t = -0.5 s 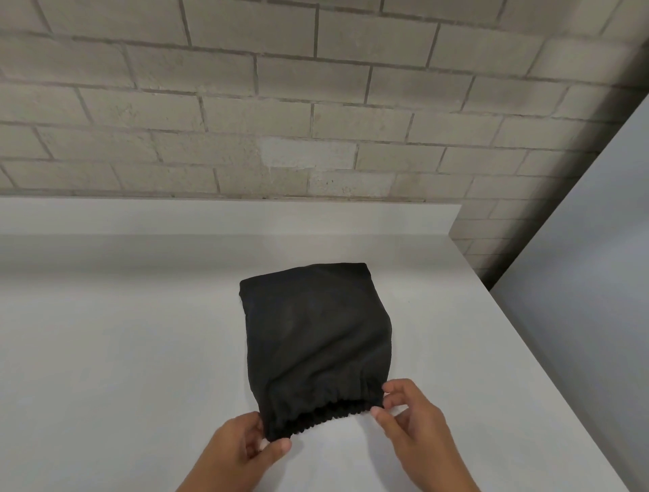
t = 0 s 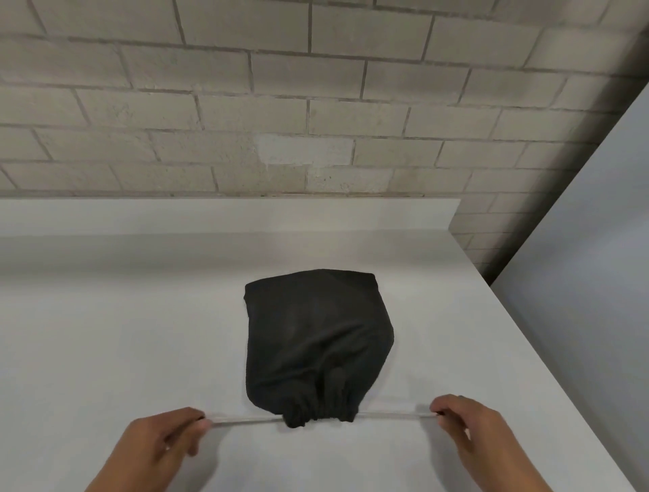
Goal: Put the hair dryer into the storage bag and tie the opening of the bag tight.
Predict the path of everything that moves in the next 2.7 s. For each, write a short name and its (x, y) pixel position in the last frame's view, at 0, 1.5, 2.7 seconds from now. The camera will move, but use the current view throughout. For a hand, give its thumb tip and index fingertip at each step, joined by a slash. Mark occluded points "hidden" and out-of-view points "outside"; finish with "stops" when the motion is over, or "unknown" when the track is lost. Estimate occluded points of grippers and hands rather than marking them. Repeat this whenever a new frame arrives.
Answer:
black drawstring storage bag: (316, 343) (325, 354) (230, 270)
left hand: (204, 426)/(206, 433) (326, 398)/(289, 368) (202, 297)/(203, 277)
right hand: (443, 433)/(428, 413) (350, 349)/(352, 351) (243, 279)/(275, 250)

